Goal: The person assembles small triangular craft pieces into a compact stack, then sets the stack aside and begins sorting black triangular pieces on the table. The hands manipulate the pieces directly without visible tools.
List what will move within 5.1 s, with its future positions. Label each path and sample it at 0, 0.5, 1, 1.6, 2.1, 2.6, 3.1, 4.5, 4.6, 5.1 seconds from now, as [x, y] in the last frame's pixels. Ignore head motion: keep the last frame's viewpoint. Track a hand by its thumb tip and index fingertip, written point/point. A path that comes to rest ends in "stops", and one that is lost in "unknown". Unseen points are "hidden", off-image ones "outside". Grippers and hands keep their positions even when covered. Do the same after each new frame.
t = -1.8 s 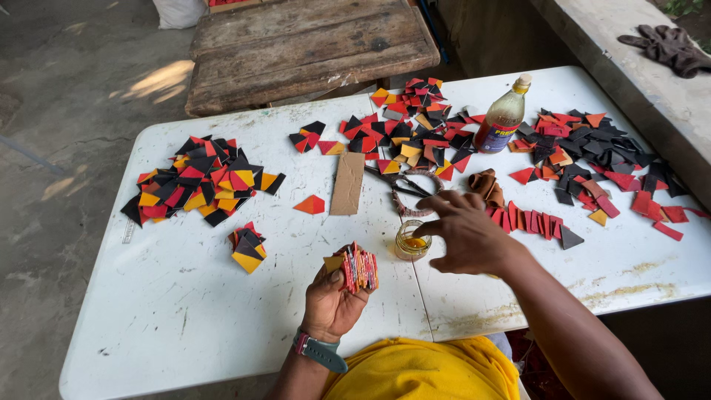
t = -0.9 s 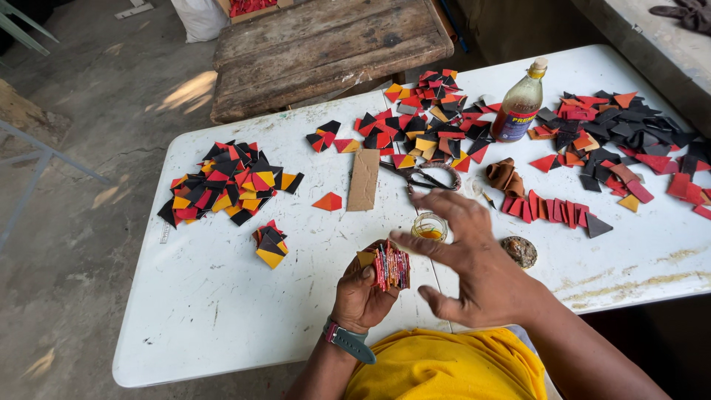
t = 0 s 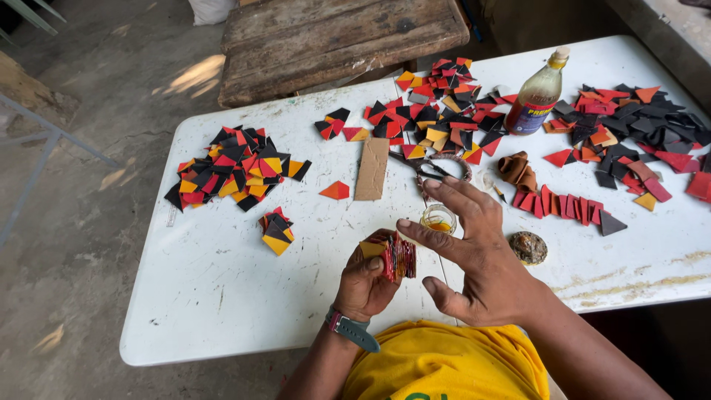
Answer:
stack of red and yellow craft pieces: [391, 256] [388, 255] [374, 255] [388, 252] [392, 255] [391, 255] [387, 259] stops
left hand: [377, 259]/[393, 231] [374, 262]/[386, 231] [357, 262]/[370, 232] [370, 258]/[387, 230] [376, 264]/[392, 232] [377, 263]/[390, 229] [384, 272]/[392, 232] [376, 267]/[393, 235] [375, 266]/[391, 235] [370, 265]/[390, 237]
right hand: [427, 289]/[400, 231] [420, 305]/[409, 250] [447, 251]/[435, 222] [468, 306]/[439, 260] [437, 307]/[409, 246] [421, 316]/[405, 267] [419, 319]/[404, 259] [415, 294]/[397, 242] [420, 302]/[396, 251] [428, 295]/[407, 240]

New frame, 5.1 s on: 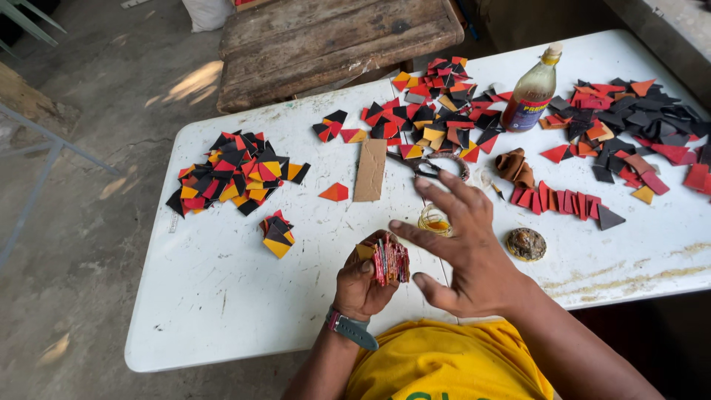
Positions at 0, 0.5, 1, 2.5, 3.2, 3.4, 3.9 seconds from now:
stack of red and yellow craft pieces: [387, 260] [380, 260] [377, 255] [361, 244] [377, 249] [378, 249] [376, 256]
left hand: [367, 265]/[387, 237] [359, 262]/[382, 236] [356, 261]/[380, 235] [341, 253]/[358, 229] [357, 257]/[374, 229] [358, 255]/[374, 230] [358, 261]/[378, 234]
right hand: [424, 293]/[402, 239] [428, 288]/[407, 238] [420, 288]/[400, 236] [448, 236]/[438, 221] [423, 305]/[402, 262] [419, 309]/[399, 275] [416, 299]/[396, 254]

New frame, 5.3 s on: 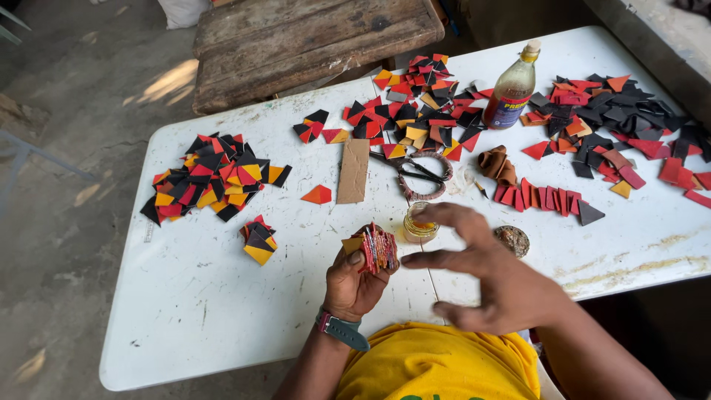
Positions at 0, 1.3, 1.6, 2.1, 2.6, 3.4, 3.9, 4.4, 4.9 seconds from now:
stack of red and yellow craft pieces: [374, 248] [378, 255] [375, 251] [376, 263] [373, 254] [368, 249] [370, 256] stops
right hand: [435, 308]/[406, 264] [414, 293]/[396, 241] [415, 326]/[395, 276] [409, 289]/[386, 233] [411, 340]/[385, 294] [379, 308]/[376, 270] [385, 317]/[372, 269] stops

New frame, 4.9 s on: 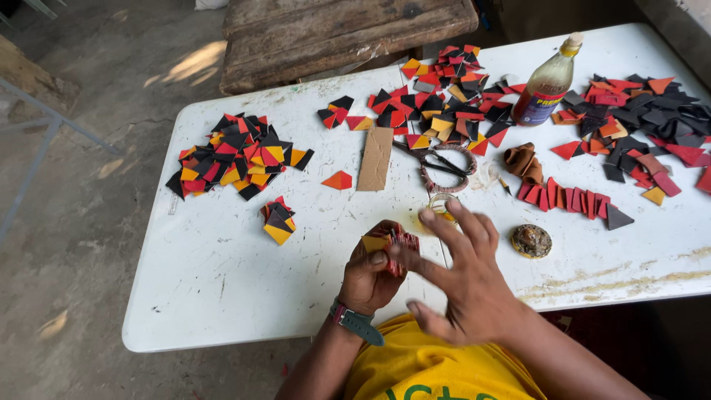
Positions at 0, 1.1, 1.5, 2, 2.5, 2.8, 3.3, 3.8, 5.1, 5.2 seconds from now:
stack of red and yellow craft pieces: [391, 247] [393, 253] [373, 247] [384, 243] [379, 240] [373, 238] [377, 241] [399, 245] [379, 251] [377, 248]
left hand: [380, 256]/[394, 226] [384, 256]/[399, 227] [360, 254]/[376, 224] [374, 255]/[390, 225] [370, 252]/[383, 222] [362, 252]/[376, 223] [369, 257]/[385, 227] [383, 257]/[395, 224] [364, 254]/[384, 227] [361, 251]/[385, 228]
right hand: [414, 305]/[401, 253] [425, 302]/[401, 247] [461, 233]/[453, 212] [450, 229]/[450, 208] [451, 247]/[440, 207] [450, 236]/[446, 211] [469, 266]/[455, 229] [425, 277]/[408, 231] [422, 280]/[403, 221] [420, 289]/[401, 231]

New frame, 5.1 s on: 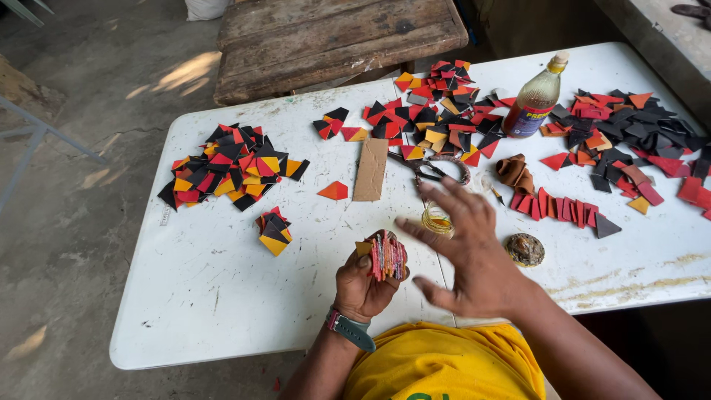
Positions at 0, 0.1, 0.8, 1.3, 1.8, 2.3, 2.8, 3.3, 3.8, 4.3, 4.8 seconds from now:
stack of red and yellow craft pieces: [384, 256] [382, 253] [378, 248] [335, 262] [252, 279] stops
stack of black, yellow and red craft pieces: [274, 231] [274, 231] [274, 231] [274, 231] [274, 231] [274, 231] [273, 207] [390, 262] [383, 263] [383, 264] [388, 265]
left hand: [364, 260]/[384, 234] [362, 258]/[385, 235] [365, 251]/[382, 228] [335, 266]/[345, 242] [267, 287]/[264, 268] [280, 232]/[260, 203] [280, 215]/[267, 190] [395, 275]/[383, 246] [379, 291]/[379, 254] [381, 286]/[375, 262] [390, 297]/[383, 256]
right hand: [424, 285]/[405, 227] [423, 294]/[404, 237] [410, 320]/[389, 265] [408, 324]/[391, 283] [426, 302]/[419, 256] [426, 302]/[419, 254] [410, 278]/[408, 234] [397, 280]/[397, 222] [403, 277]/[394, 220] [392, 285]/[384, 228] [397, 280]/[393, 223]

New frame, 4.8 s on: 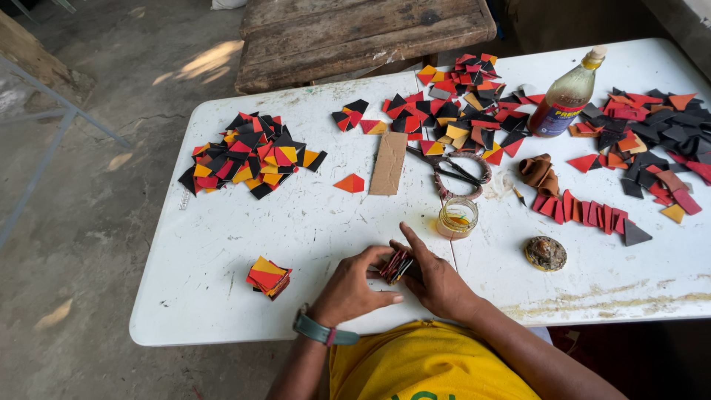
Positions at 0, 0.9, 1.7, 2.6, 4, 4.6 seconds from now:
stack of black, yellow and red craft pieces: [397, 264] [376, 263] [373, 260] [371, 260] [371, 266] [374, 266]
left hand: [398, 296]/[391, 254] [384, 267]/[377, 248] [373, 277]/[377, 249] [377, 272]/[373, 247] [378, 269]/[371, 257] [377, 269]/[370, 255]
right hand: [405, 279]/[403, 221] [391, 272]/[387, 231] [394, 270]/[397, 221] [391, 273]/[392, 227] [388, 276]/[390, 227] [410, 267]/[411, 224]

